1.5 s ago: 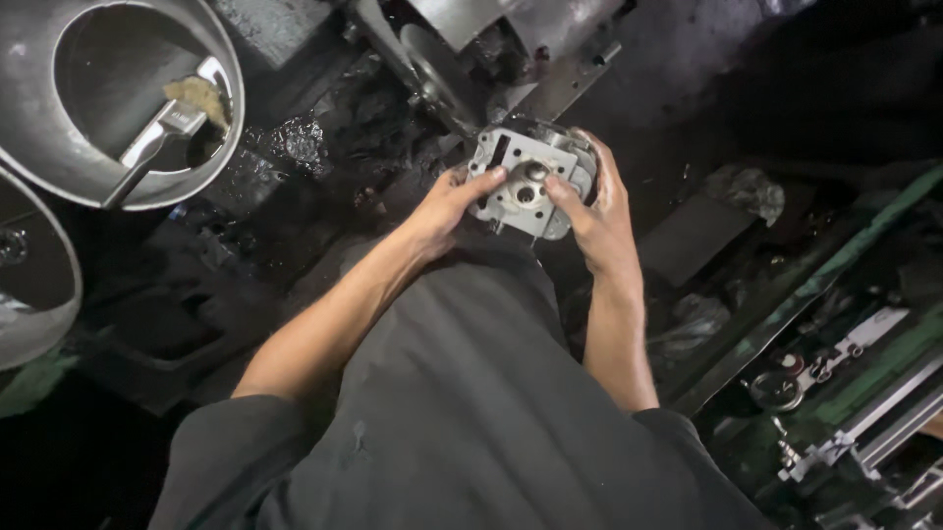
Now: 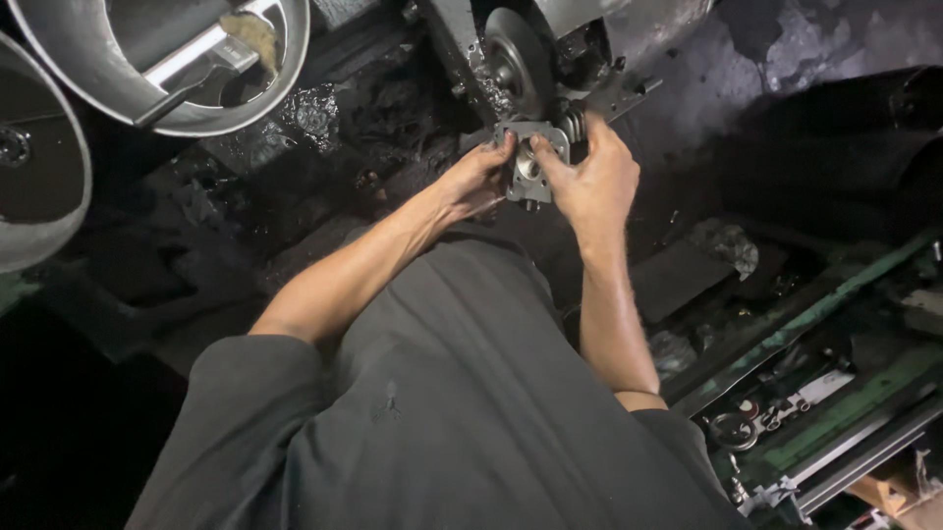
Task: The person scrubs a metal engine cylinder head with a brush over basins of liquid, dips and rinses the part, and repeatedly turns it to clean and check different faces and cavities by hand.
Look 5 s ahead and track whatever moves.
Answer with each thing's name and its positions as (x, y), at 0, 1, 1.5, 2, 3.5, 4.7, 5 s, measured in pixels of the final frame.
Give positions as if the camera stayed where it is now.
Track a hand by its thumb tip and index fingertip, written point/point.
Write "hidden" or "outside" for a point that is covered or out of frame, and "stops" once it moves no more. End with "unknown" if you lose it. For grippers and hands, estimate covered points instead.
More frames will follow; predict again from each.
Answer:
finned metal engine cylinder head: (536, 159) (482, 163) (515, 174) (558, 194) (525, 176) (531, 157) (537, 158)
left hand: (517, 122)/(548, 132) (481, 160)/(456, 123) (508, 154)/(489, 129) (525, 192)/(526, 161) (509, 175)/(501, 149) (528, 145)/(505, 119) (528, 150)/(498, 121)
right hand: (532, 140)/(573, 124) (522, 137)/(502, 123) (553, 152)/(545, 135) (569, 201)/(586, 171) (519, 201)/(545, 149) (526, 178)/(564, 126) (528, 178)/(570, 124)

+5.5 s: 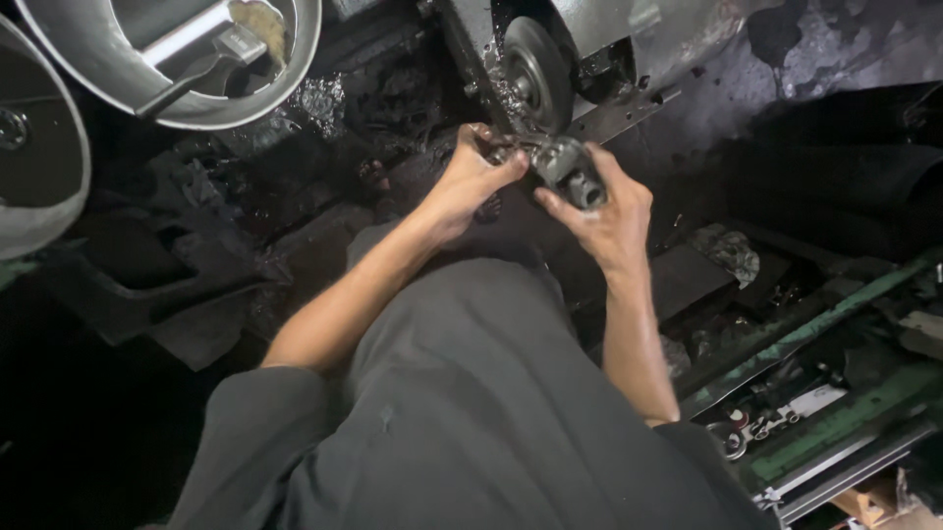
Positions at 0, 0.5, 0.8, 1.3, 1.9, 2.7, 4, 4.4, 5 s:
finned metal engine cylinder head: (545, 169) (573, 184) (578, 172) (560, 165) (580, 192) (573, 164) (583, 171) (582, 161) (559, 170)
left hand: (529, 151)/(499, 127) (539, 174)/(554, 170) (537, 154)/(559, 150) (522, 135)/(545, 142) (564, 196)/(556, 161) (540, 132)/(548, 138) (549, 147)/(559, 144) (544, 129)/(569, 139) (534, 140)/(560, 172)
right hand: (540, 197)/(584, 150) (576, 221)/(612, 172) (576, 199)/(612, 146) (550, 185)/(592, 131) (574, 236)/(633, 201) (562, 183)/(605, 136) (575, 194)/(617, 148) (569, 175)/(618, 127) (545, 161)/(583, 122)

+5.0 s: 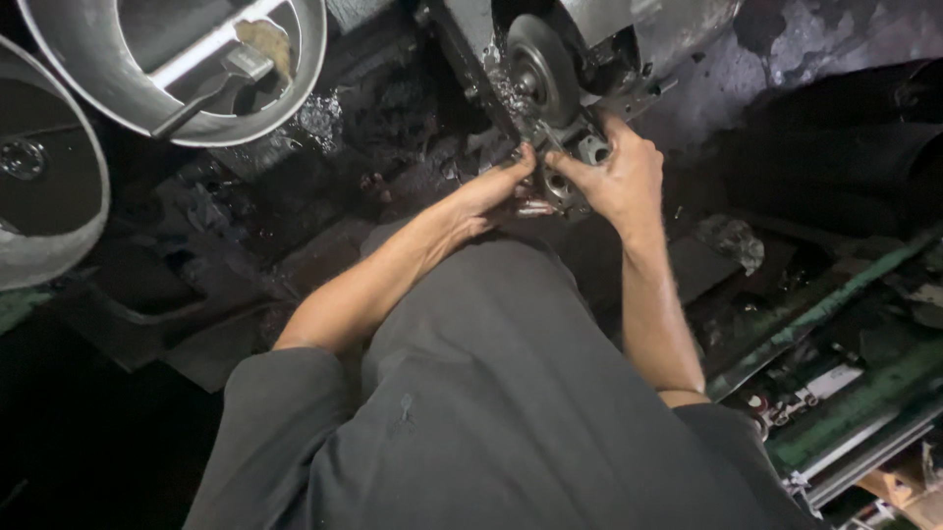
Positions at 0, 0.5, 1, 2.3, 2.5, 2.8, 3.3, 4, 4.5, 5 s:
finned metal engine cylinder head: (564, 165) (579, 166) (568, 164) (496, 168) (499, 158) (500, 163) (523, 170) (553, 171) (549, 172) (539, 173)
left hand: (537, 137)/(565, 167) (543, 154)/(537, 153) (544, 142)/(546, 139) (503, 180)/(478, 139) (504, 165)/(478, 126) (508, 164)/(484, 132) (530, 180)/(513, 144) (540, 141)/(547, 135) (543, 139)/(559, 130) (530, 141)/(550, 135)
right hand: (551, 156)/(585, 115) (571, 184)/(616, 152) (563, 187)/(601, 155) (503, 168)/(504, 146) (509, 153)/(507, 133) (512, 155)/(508, 135) (540, 173)/(548, 142) (561, 151)/(588, 137) (550, 147)/(585, 139) (539, 149)/(570, 149)

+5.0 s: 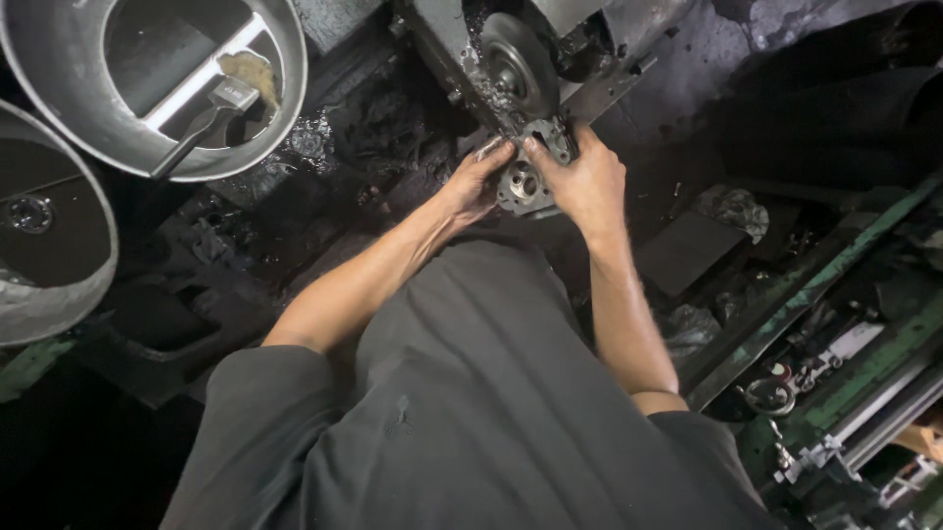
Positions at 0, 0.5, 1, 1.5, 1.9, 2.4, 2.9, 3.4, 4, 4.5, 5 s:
finned metal engine cylinder head: (530, 166) (499, 183) (536, 176) (532, 172) (510, 181) (534, 176) (534, 179) (524, 168) (546, 208) (541, 186) (525, 181)
left hand: (518, 136)/(537, 127) (489, 174)/(487, 151) (527, 150)/(529, 149) (522, 147)/(526, 143) (507, 176)/(495, 158) (532, 165)/(518, 139) (529, 181)/(529, 145) (514, 170)/(514, 138) (526, 238)/(515, 185) (512, 170)/(508, 166) (492, 153)/(488, 146)
right hand: (527, 143)/(558, 138) (517, 166)/(519, 154) (549, 151)/(551, 140) (545, 148)/(545, 135) (536, 166)/(529, 153) (565, 148)/(547, 135) (574, 132)/(532, 138) (562, 115)/(522, 130) (576, 168)/(546, 155) (560, 149)/(552, 156) (538, 146)/(538, 146)

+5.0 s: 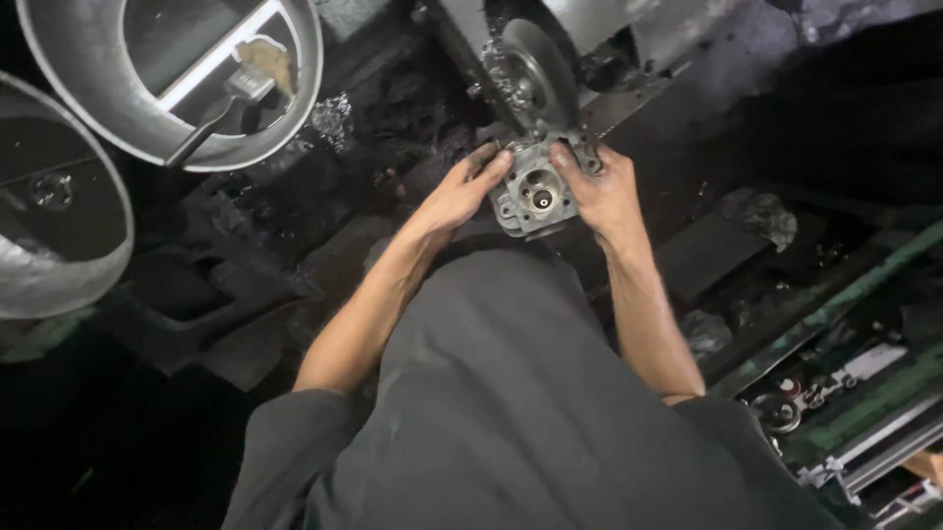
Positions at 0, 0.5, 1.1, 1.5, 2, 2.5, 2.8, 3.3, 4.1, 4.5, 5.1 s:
finned metal engine cylinder head: (539, 184) (560, 196) (579, 163) (571, 168) (576, 160) (521, 173) (521, 194) (541, 175) (552, 201) (553, 179) (581, 186)
left hand: (507, 154)/(504, 143) (540, 187)/(536, 170) (564, 135)/(575, 134) (567, 128)/(590, 127) (568, 120)/(597, 123) (527, 177)/(524, 146) (509, 205)/(497, 157) (536, 153)/(546, 142) (524, 234)/(521, 168) (541, 195)/(535, 147) (544, 206)/(549, 159)
right hand: (554, 151)/(555, 149) (569, 178)/(582, 161) (565, 148)/(613, 116) (558, 153)/(612, 118) (559, 152)/(611, 119) (529, 186)/(554, 158) (551, 183)/(553, 171) (561, 146)/(578, 137) (591, 169)/(572, 170) (590, 122)/(568, 136) (599, 189)/(625, 150)

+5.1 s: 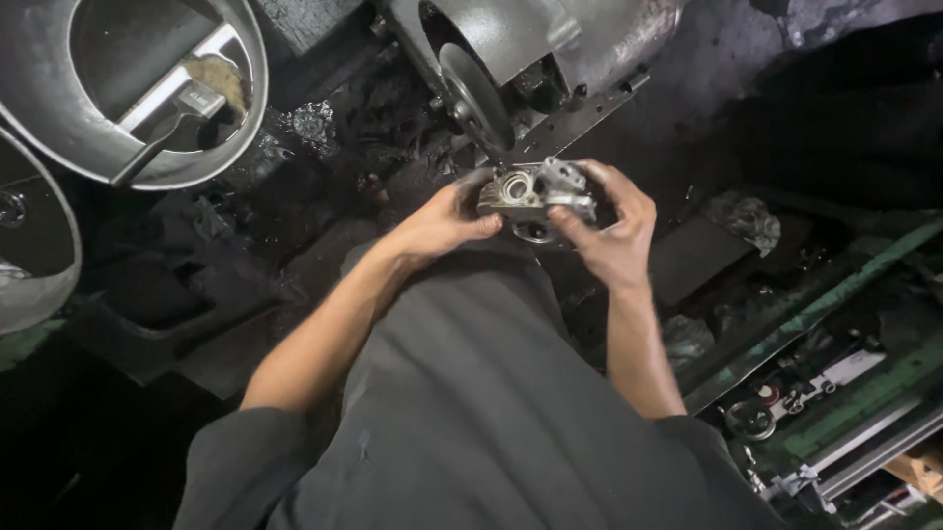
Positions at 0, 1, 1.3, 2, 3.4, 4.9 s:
finned metal engine cylinder head: (536, 202) (494, 197) (502, 221) (489, 197) (495, 204) (516, 190)
left hand: (502, 221)/(509, 173) (488, 211)/(493, 158) (479, 254)/(479, 194) (481, 184)/(485, 174) (461, 247)/(479, 170) (498, 181)/(506, 164)
right hand: (551, 206)/(577, 168) (504, 222)/(541, 184) (521, 240)/(537, 200) (509, 188)/(518, 163) (538, 176)/(516, 172) (508, 215)/(532, 194)

